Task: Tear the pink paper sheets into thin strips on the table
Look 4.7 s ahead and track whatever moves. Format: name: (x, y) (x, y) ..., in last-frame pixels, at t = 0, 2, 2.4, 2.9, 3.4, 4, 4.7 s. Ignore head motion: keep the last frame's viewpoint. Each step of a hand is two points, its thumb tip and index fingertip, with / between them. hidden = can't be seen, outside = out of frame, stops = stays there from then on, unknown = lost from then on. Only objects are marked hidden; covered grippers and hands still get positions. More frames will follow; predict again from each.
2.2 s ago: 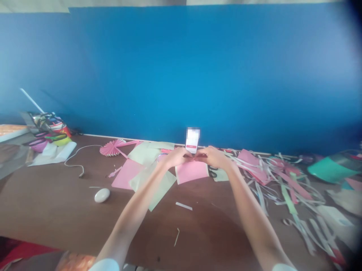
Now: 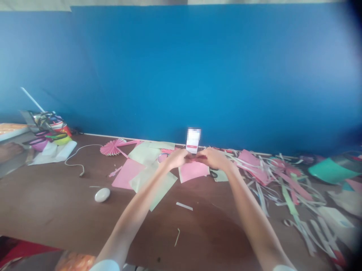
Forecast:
right hand: (197, 159)/(195, 161) (203, 154)/(204, 157) (201, 154)/(201, 158) (203, 153)/(202, 155) (202, 152)/(201, 155) (200, 156)/(195, 151) (202, 151)/(200, 153)

